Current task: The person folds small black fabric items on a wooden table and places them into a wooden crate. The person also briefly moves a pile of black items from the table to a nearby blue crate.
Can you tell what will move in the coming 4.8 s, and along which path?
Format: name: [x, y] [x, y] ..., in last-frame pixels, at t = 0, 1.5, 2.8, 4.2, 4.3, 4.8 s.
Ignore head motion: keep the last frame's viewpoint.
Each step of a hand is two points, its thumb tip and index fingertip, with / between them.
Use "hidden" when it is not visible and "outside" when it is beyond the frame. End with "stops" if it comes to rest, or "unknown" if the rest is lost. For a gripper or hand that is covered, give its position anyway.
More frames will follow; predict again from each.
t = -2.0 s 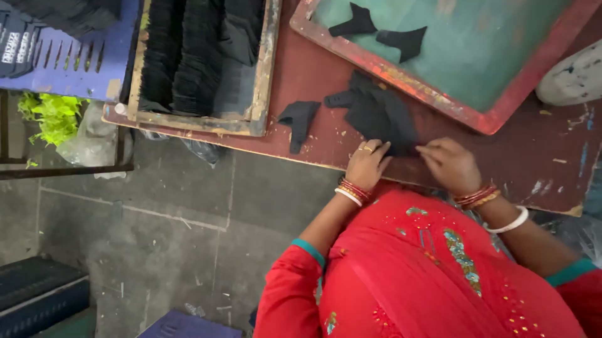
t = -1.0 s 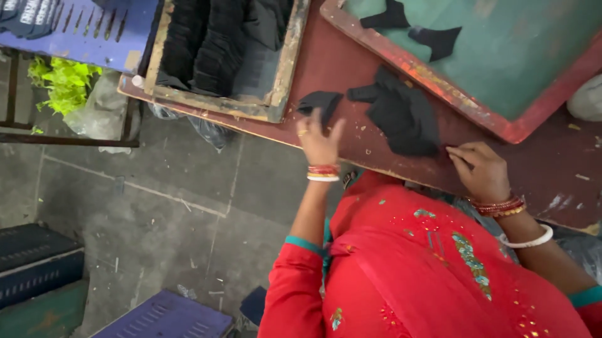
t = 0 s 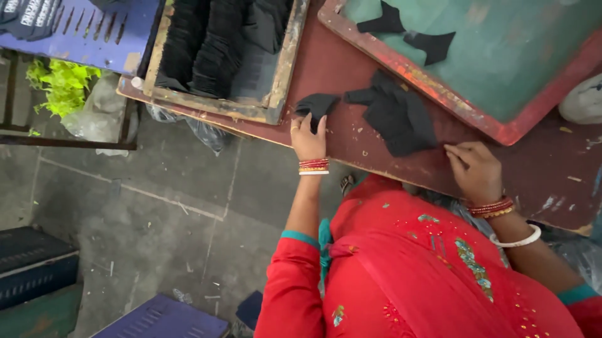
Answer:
left hand: [325, 117]/[308, 111] [411, 152]/[409, 141] [404, 142]/[403, 128] [403, 142]/[401, 133] [391, 133]/[390, 129] [367, 123]/[361, 112]
right hand: [450, 153]/[449, 146] [419, 141]/[415, 134] [416, 122]/[414, 117] [427, 147]/[426, 143] [436, 149]/[434, 143] [433, 137]/[432, 129]

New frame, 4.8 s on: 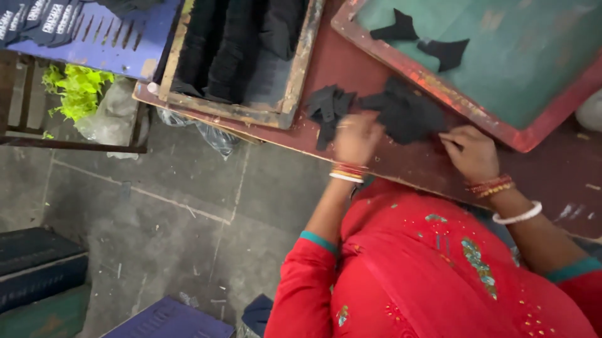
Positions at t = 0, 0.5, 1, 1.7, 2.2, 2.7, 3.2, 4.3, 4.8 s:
small stack of black fabric pieces: [328, 107] [328, 107] [328, 107] [328, 107] [328, 107] [328, 107] [328, 107] [320, 121] [327, 123]
left hand: [378, 128]/[372, 117] [412, 142]/[407, 130] [334, 121]/[321, 119] [412, 141]/[408, 129] [333, 118]/[311, 111] [412, 137]/[406, 124] [393, 142]/[382, 128] [330, 138]/[314, 130] [334, 145]/[316, 125]
right hand: [445, 142]/[443, 134] [430, 141]/[438, 143] [447, 142]/[446, 136] [433, 140]/[428, 135] [446, 140]/[444, 135] [418, 116]/[412, 110] [406, 124]/[415, 91] [327, 125]/[341, 111] [334, 133]/[331, 115]

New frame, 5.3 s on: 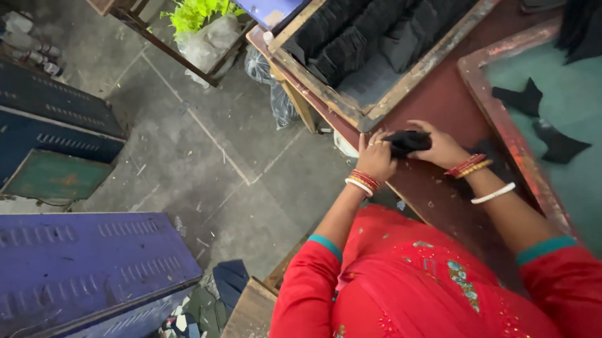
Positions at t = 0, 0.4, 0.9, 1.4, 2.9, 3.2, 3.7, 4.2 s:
small stack of black fabric pieces: [407, 142] [403, 135] [403, 135] [413, 136] [377, 39] [377, 22] [390, 21] [390, 21]
left hand: [394, 157]/[390, 136] [402, 154]/[391, 129] [397, 150]/[390, 127] [400, 155]/[397, 131] [347, 103]/[348, 84] [354, 101]/[360, 85] [406, 60]/[413, 33] [406, 64]/[398, 30]
right hand: [410, 157]/[410, 122] [416, 144]/[420, 108] [465, 137]/[463, 130] [411, 150]/[417, 110] [376, 66]/[402, 44] [387, 61]/[414, 27] [404, 75]/[429, 43] [509, 179]/[529, 176]

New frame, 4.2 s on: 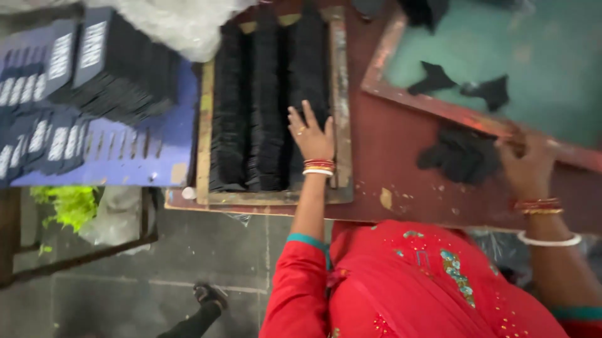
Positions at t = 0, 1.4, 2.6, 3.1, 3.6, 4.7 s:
black fabric cutout: hidden [445, 154] [405, 187] stops
black fabric cutout: hidden hidden [461, 168] [397, 194] stops
left hand: [331, 118]/[302, 101] [461, 183]/[453, 171] [467, 183]/[452, 172] [473, 182]/[459, 170] [472, 184]/[456, 174] [478, 183]/[463, 167]
right hand: [499, 141]/[509, 128] [474, 168]/[466, 165] [503, 170]/[494, 167] [495, 164]/[488, 159] [493, 178]/[489, 175] [502, 175]/[491, 173]

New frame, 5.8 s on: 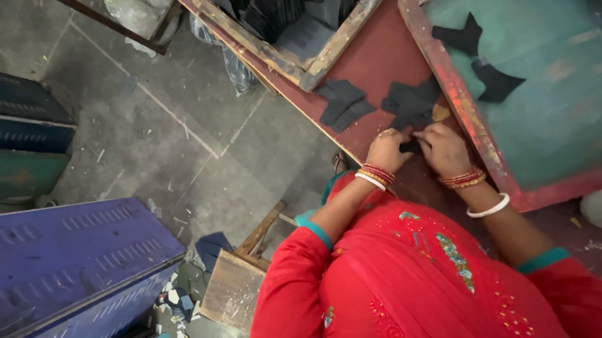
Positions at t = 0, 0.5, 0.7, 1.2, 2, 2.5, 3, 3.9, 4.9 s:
black fabric cutout: [410, 139] [379, 117] [342, 99] [341, 100] hidden hidden hidden hidden hidden
black fabric cutout: hidden [421, 139] [421, 139] [422, 130] [346, 102] [343, 103] hidden hidden hidden
left hand: [409, 154]/[407, 140] [382, 134]/[368, 122] [354, 120]/[332, 103] [414, 154]/[411, 140] [342, 118]/[337, 110] [418, 156]/[418, 138] [411, 161]/[408, 147] [412, 108]/[418, 90] [413, 140]/[409, 132]
right hand: [419, 141]/[416, 134] [460, 146]/[460, 139] [444, 146]/[443, 140] [430, 154]/[423, 142] [469, 159]/[459, 149] [473, 151]/[461, 136] [425, 154]/[421, 142] [455, 156]/[453, 150] [423, 147]/[420, 143]

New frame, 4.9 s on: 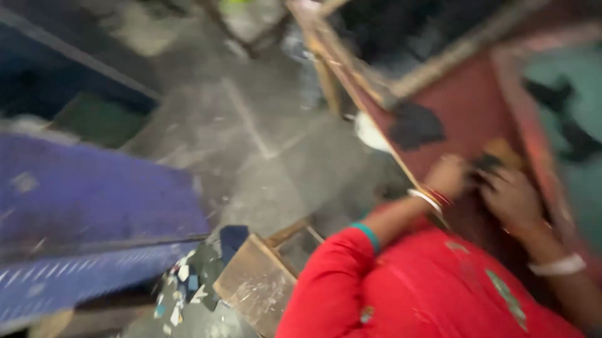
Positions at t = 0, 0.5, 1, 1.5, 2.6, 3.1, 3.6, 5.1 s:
black fabric cutout: [484, 165] [487, 171] [441, 135] [440, 136] hidden hidden hidden hidden
black fabric cutout: hidden hidden [496, 182] [482, 165] [471, 163] [444, 137] stops
black fabric cutout with shiny tip: [578, 143] [578, 143] [578, 143] [578, 143] [578, 143] [578, 143] [585, 148] [474, 165]
left hand: [476, 183]/[473, 175] [476, 185]/[475, 173] [481, 178]/[466, 166] [463, 183]/[468, 171] [460, 180]/[456, 167] [439, 157]/[432, 142] [563, 137]/[581, 109] [461, 180]/[464, 168]
right hand: [486, 191]/[484, 186] [500, 188]/[490, 175] [539, 197]/[533, 187] [490, 186]/[491, 176] [475, 174]/[471, 166] [515, 208]/[515, 202] [557, 229]/[563, 220] [483, 167]/[480, 161]

